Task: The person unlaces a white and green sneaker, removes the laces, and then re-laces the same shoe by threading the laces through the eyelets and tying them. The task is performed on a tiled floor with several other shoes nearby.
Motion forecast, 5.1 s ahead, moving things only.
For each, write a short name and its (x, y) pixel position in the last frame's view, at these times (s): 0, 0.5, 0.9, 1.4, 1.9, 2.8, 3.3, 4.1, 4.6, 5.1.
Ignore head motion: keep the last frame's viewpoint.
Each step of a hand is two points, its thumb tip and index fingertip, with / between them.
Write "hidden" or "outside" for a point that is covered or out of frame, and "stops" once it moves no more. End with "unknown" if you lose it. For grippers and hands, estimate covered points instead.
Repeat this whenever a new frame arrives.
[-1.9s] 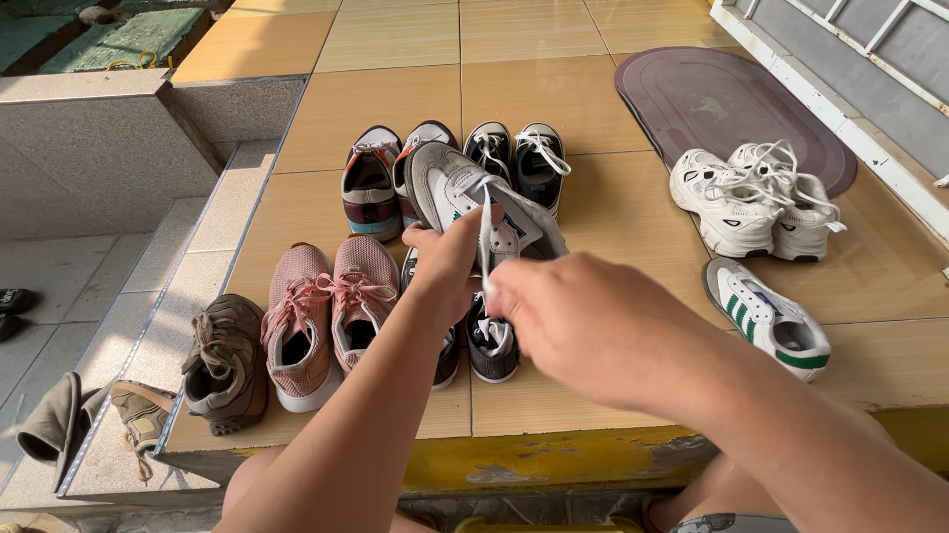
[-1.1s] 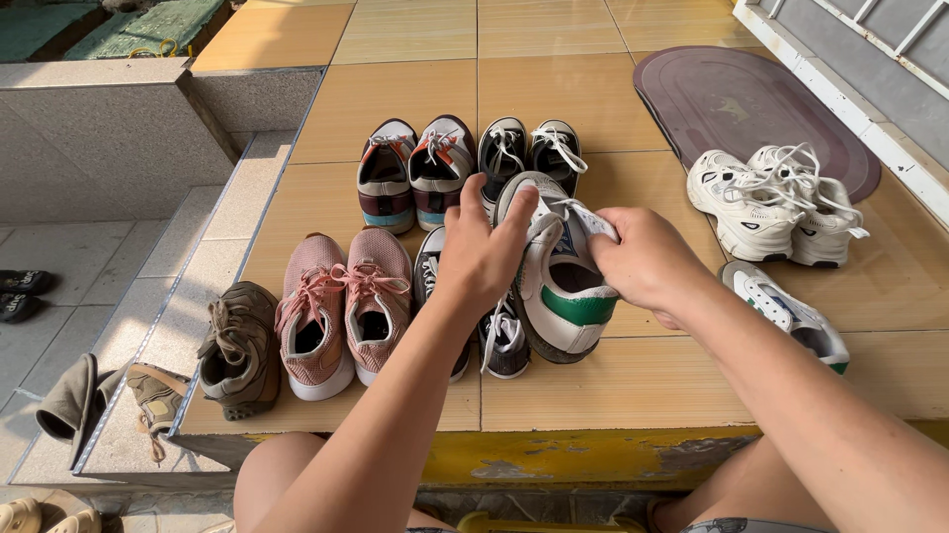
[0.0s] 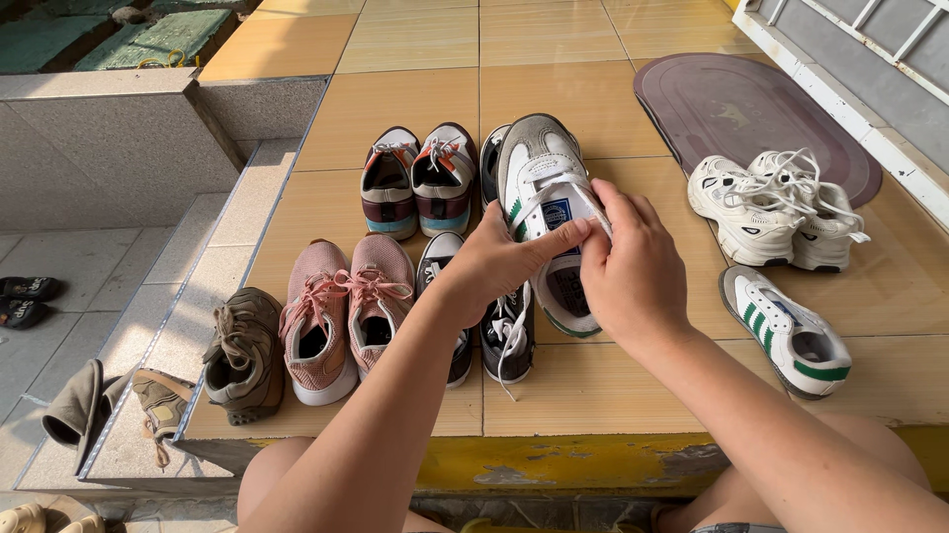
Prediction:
white and green sneaker: (552, 222) (512, 218) (424, 216) (491, 266) (537, 283) (547, 268) (562, 275) (554, 244) (484, 200) (449, 186)
white shoelace: (564, 190) (579, 258) (573, 234) (635, 210) (588, 221) (573, 213) (584, 224) (570, 210) (508, 251) (483, 283)
left hand: (581, 232)/(520, 209) (507, 215)/(485, 193) (408, 199)/(409, 205) (481, 229)/(491, 259) (532, 245)/(538, 269) (546, 237)/(487, 249) (567, 233)/(497, 249) (571, 231)/(489, 219) (493, 188)/(436, 190) (456, 173)/(395, 173)
right hand: (594, 220)/(600, 180) (581, 291)/(574, 284) (708, 298)/(697, 314) (737, 117)/(743, 112) (597, 215)/(605, 215) (578, 227)/(606, 202) (601, 240)/(600, 196) (585, 220)/(589, 217) (514, 374)/(517, 378) outside

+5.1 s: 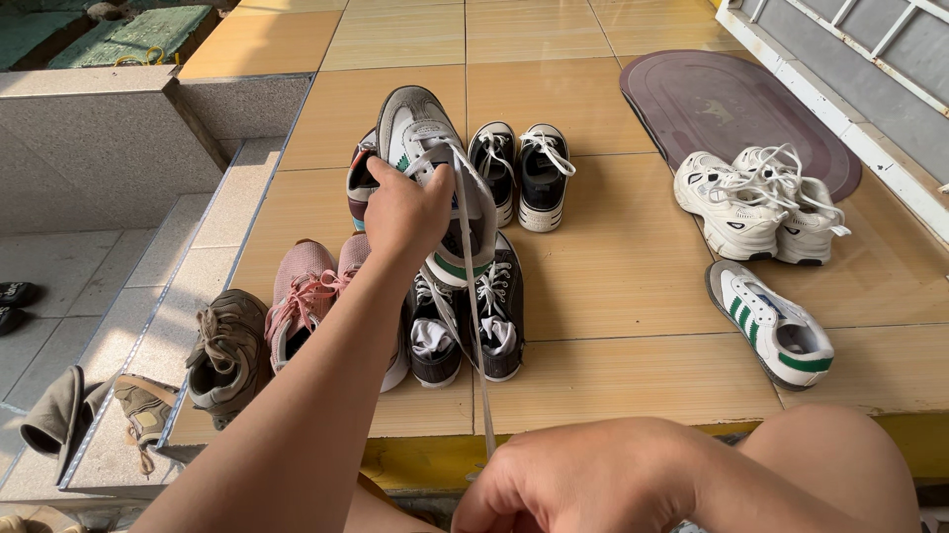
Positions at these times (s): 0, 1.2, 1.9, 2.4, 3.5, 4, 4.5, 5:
white and green sneaker: (436, 184) (532, 211) (535, 216) (535, 220) (519, 214) (506, 220) (499, 212) (526, 246)
white shoelace: (470, 281) (563, 189) (560, 164) (561, 178) (552, 179) (551, 234) (531, 265) (538, 316)
left hand: (443, 170)/(382, 171) (547, 221)/(460, 157) (542, 211)/(465, 179) (536, 211)/(472, 191) (539, 209)/(450, 208) (512, 202)/(423, 209) (506, 198)/(408, 209) (528, 226)/(457, 224)
right hand: outside (577, 165)/(574, 188) (621, 141)/(614, 152) (606, 154)/(589, 171) (553, 229)/(567, 227) (553, 265)/(560, 256) (548, 356)/(557, 355) (550, 377)/(568, 381)

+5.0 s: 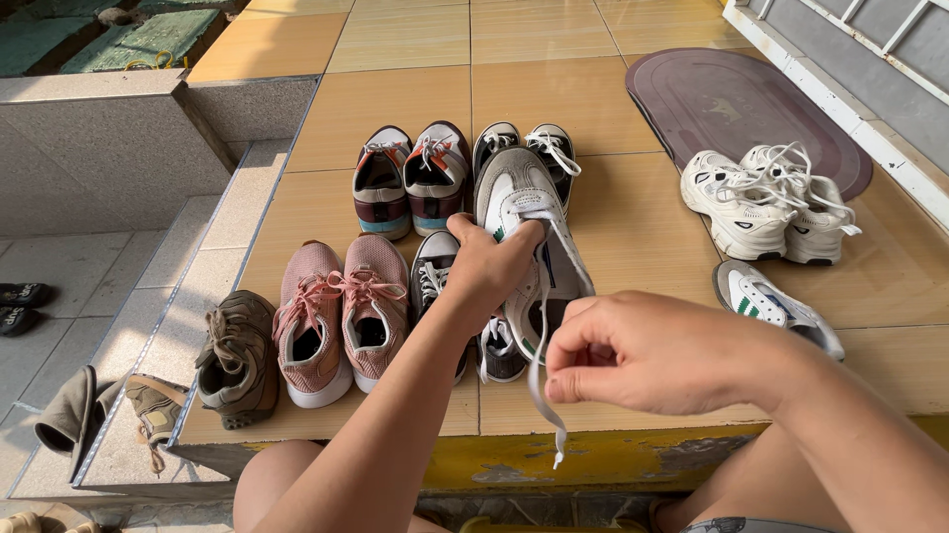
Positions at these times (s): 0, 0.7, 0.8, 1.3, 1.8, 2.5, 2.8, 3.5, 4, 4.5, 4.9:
white and green sneaker: (531, 249) (563, 270) (571, 273) (574, 255) (542, 266) (539, 285) (508, 294) (552, 332) (528, 304) (531, 301) (539, 311)
white shoelace: (543, 318) (551, 278) (555, 263) (543, 322) (527, 303) (559, 281) (621, 205) (618, 306) (586, 286) (586, 286) (572, 270)
left hand: (533, 229)/(462, 228) (540, 257)/(522, 260) (524, 261)/(514, 267) (531, 274)/(524, 279) (553, 239)/(535, 261) (540, 257)/(460, 231) (512, 266)/(442, 240) (570, 303)/(508, 270) (571, 294)/(500, 220) (573, 290)/(502, 219) (562, 268)/(520, 275)
right hand: (556, 379)/(574, 384) (596, 285)/(596, 263) (606, 286)/(613, 254) (609, 270)/(625, 216) (574, 278)/(555, 224) (577, 233)/(583, 234) (763, 79)/(727, 113) (610, 217)/(594, 219) (578, 243)/(580, 235) (570, 247)/(571, 245) (577, 247)/(554, 234)

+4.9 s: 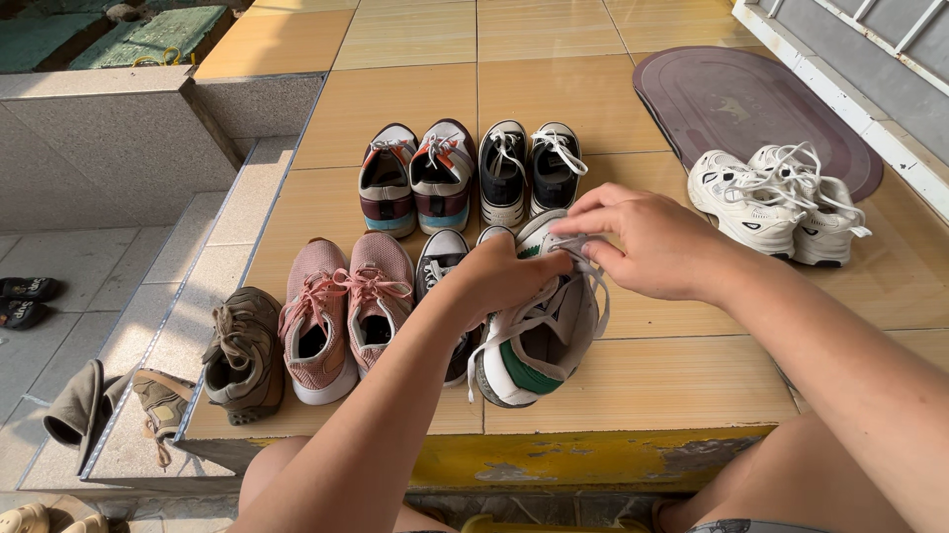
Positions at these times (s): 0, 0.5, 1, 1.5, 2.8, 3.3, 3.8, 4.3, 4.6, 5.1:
white and green sneaker: (544, 308) (575, 304) (575, 315) (500, 266) (559, 273) (567, 273) (571, 272) (568, 267) (577, 250) (569, 273)
white shoelace: (578, 266) (555, 296) (557, 312) (522, 281) (562, 288) (562, 273) (567, 268) (565, 245) (577, 253) (551, 290)
left hand: (568, 265)/(526, 271) (561, 240)/(545, 268) (583, 261)/(531, 263) (494, 215)/(462, 236) (570, 245)/(560, 225) (539, 236)/(525, 231) (538, 247)/(565, 232) (529, 207)/(513, 195) (571, 240)/(483, 205) (572, 251)/(524, 225)
right hand: (583, 244)/(560, 230) (575, 264)/(568, 245) (589, 277)/(584, 267) (588, 367)/(592, 354) (590, 261)/(599, 229) (598, 262)/(606, 231) (600, 258)/(607, 224) (599, 252)/(605, 222) (611, 237)/(606, 210) (578, 271)/(592, 234)

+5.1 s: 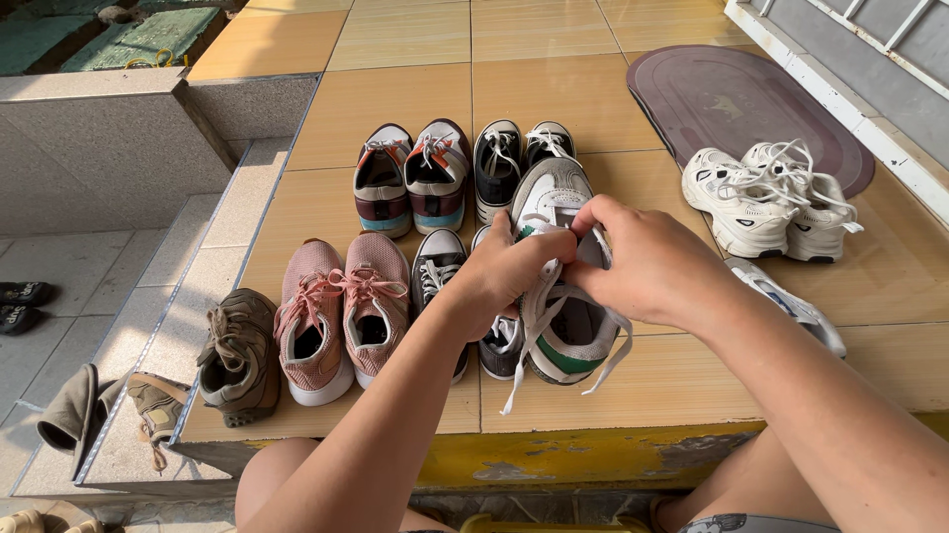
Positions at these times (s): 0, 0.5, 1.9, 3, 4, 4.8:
white and green sneaker: (564, 272) (533, 274) (452, 233) (546, 245) (555, 258) (560, 260)
white shoelace: (546, 289) (569, 265) (610, 192) (583, 204) (586, 221) (582, 229)
left hand: (566, 250)/(519, 225) (550, 239)/(481, 210) (433, 204)/(436, 213) (549, 230)/(479, 198) (574, 228)/(479, 205) (594, 229)/(498, 210)
right hand: (572, 270)/(586, 233) (574, 275)/(596, 275) (846, 197)/(834, 208) (594, 206)/(602, 205) (596, 246)/(615, 209) (593, 250)/(593, 222)

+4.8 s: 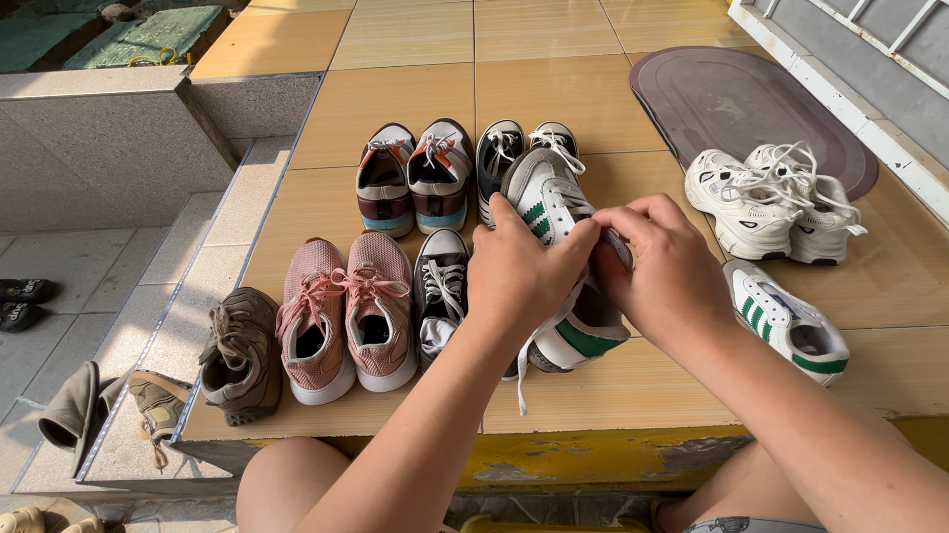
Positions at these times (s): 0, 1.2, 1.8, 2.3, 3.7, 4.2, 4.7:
white and green sneaker: (564, 261) (414, 174) (536, 219) (556, 252) (526, 220) (505, 208) (520, 231)
white shoelace: (586, 230) (481, 265) (559, 199) (580, 245) (573, 238) (544, 291) (582, 286)
left hand: (598, 230)/(501, 210) (431, 159)/(342, 141) (560, 223)/(459, 156) (579, 277)/(513, 167) (548, 212)/(442, 164) (526, 203)/(428, 155) (528, 212)/(447, 179)
right hand: (597, 251)/(596, 223) (541, 500)/(542, 487) (572, 203)/(573, 188) (579, 231)/(582, 250) (577, 288)/(599, 299) (547, 407)/(586, 422) (627, 331)/(650, 310)

